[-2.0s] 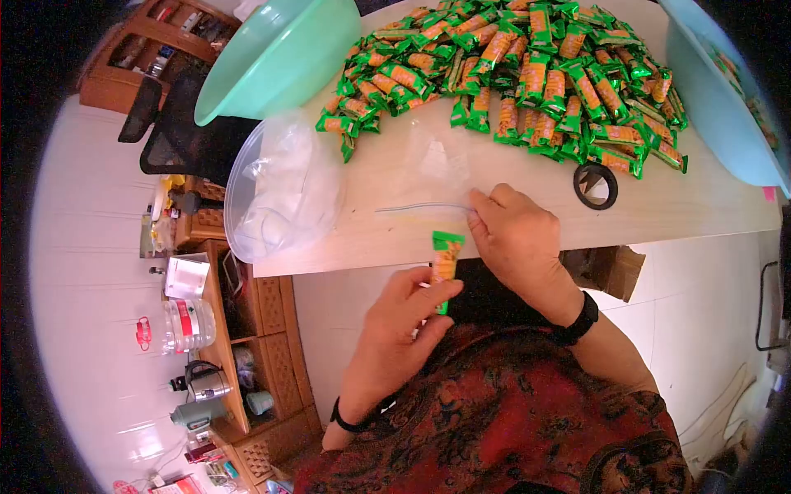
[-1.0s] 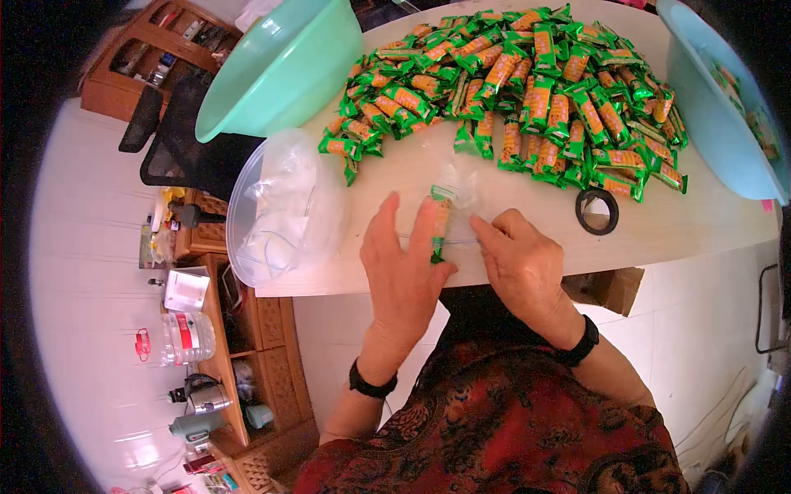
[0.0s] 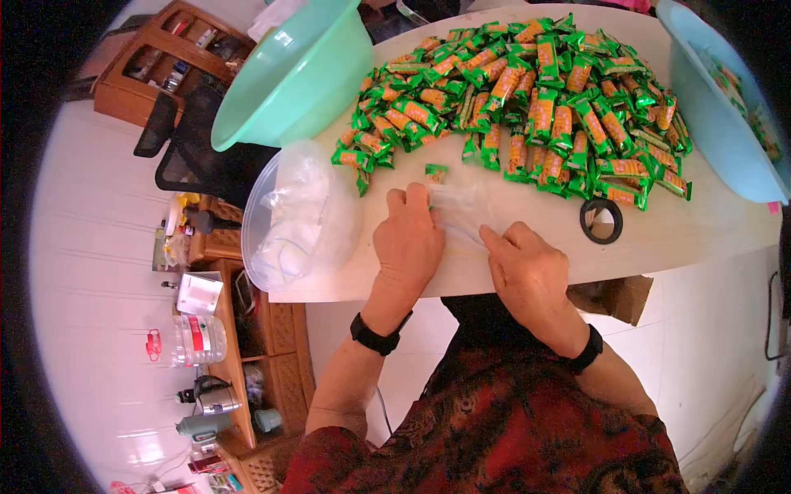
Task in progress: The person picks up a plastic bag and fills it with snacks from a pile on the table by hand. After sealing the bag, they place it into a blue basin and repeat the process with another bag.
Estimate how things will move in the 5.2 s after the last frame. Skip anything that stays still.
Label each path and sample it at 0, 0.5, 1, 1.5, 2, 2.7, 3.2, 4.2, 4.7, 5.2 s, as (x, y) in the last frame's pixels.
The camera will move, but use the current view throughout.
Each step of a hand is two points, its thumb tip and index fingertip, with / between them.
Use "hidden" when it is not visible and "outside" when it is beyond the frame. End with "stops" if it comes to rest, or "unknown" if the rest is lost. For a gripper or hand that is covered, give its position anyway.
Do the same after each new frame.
green and orange snack packet: hidden hidden hidden (430, 287) (461, 290) (445, 217) (454, 190) stops
green and orange snack packet: hidden hidden hidden hidden hidden hidden hidden (379, 173) (459, 271) (469, 208)
left hand: (430, 220)/(423, 201) (410, 187)/(412, 154) (382, 172)/(386, 159) (413, 317)/(413, 324) (450, 326)/(449, 328) (448, 249)/(443, 247) (390, 180)/(393, 171) (376, 182)/(373, 179) (446, 300)/(442, 297) (463, 235)/(462, 223)

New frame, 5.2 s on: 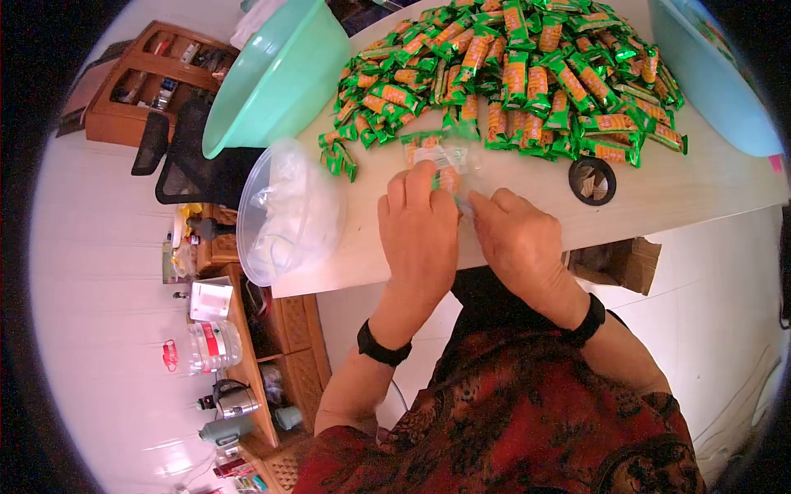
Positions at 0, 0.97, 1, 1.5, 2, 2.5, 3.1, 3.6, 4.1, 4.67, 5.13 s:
green and orange snack packet: (449, 180) (455, 165) (455, 165) (455, 165) (455, 165) hidden hidden hidden hidden hidden hidden
green and orange snack packet: hidden (358, 151) (359, 153) (381, 204) (456, 230) (480, 187) (479, 151) (479, 151) (479, 151) (479, 151) hidden
green and orange snack packet: hidden hidden hidden (363, 164) (363, 164) (363, 164) (367, 169) (371, 173) (447, 237) (435, 176) hidden
left hand: (447, 209)/(442, 196) (380, 178)/(370, 179) (383, 182)/(375, 182) (388, 241)/(387, 231) (447, 268)/(459, 255) (463, 224)/(463, 189) (422, 196)/(410, 149) (372, 199)/(371, 187) (446, 271)/(439, 257) (436, 205)/(424, 194) (423, 205)/(413, 182)
right hand: (481, 215)/(476, 199) (484, 220)/(480, 206) (484, 219)/(479, 203) (483, 216)/(477, 198) (478, 215)/(489, 201) (486, 218)/(493, 211) (487, 217)/(493, 213) (482, 214)/(488, 206) (484, 209)/(487, 200) (482, 214)/(486, 209) (479, 232)/(483, 230)

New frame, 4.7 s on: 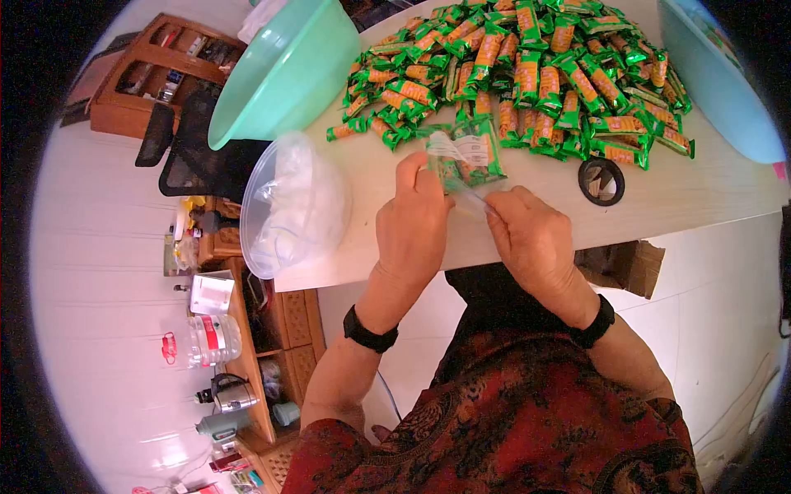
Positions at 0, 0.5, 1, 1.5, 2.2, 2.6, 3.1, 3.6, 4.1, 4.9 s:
clear zip plastic bag: (460, 161) (463, 171) (462, 172) (460, 171) (464, 169) (468, 159) (461, 162) (462, 163) (465, 165) (476, 151)
green and orange snack packet: (384, 132) (384, 132) (368, 136) (457, 255) (453, 183) (459, 168) hidden hidden hidden hidden
green and orange snack packet: hidden hidden hidden (398, 123) (398, 123) (398, 123) (399, 123) (385, 169) (466, 237) (495, 165)
left hand: (445, 201)/(433, 189) (432, 201)/(423, 177) (384, 164)/(388, 149) (452, 308)/(454, 300) (456, 212)/(444, 183) (447, 192)/(445, 154) (402, 162)/(418, 140) (389, 202)/(391, 198) (459, 289)/(464, 284) (460, 186)/(473, 171)
right hand: (492, 211)/(495, 206) (488, 229)/(493, 227) (489, 222)/(493, 218) (488, 218)/(493, 210) (489, 222)/(489, 209) (493, 220)/(487, 206) (492, 219)/(487, 207) (491, 221)/(489, 207) (490, 218)/(500, 208) (493, 224)/(501, 216)

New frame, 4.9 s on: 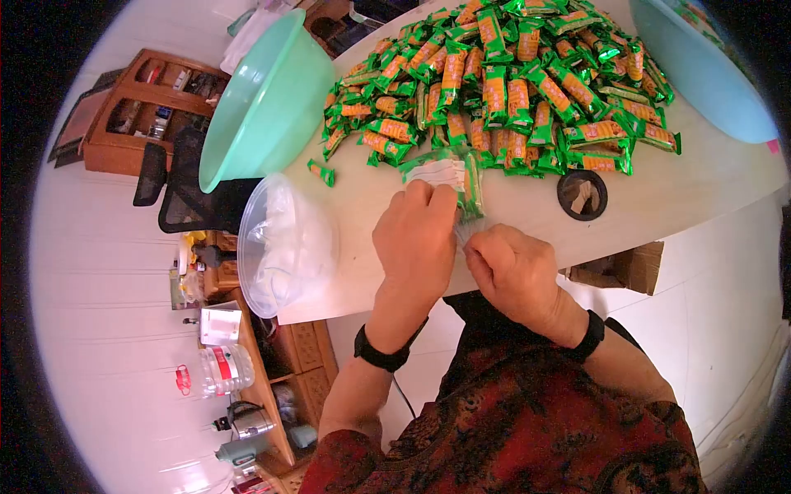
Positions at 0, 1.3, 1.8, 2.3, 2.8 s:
clear zip plastic bag: (447, 182) (439, 196) (443, 196) (449, 193) (452, 193)
green and orange snack packet: hidden (445, 266) (465, 230) (470, 218) (466, 208)
left hand: (436, 217)/(446, 201) (439, 301)/(454, 281) (446, 270)/(459, 245) (454, 260)/(457, 253) (460, 250)/(465, 248)

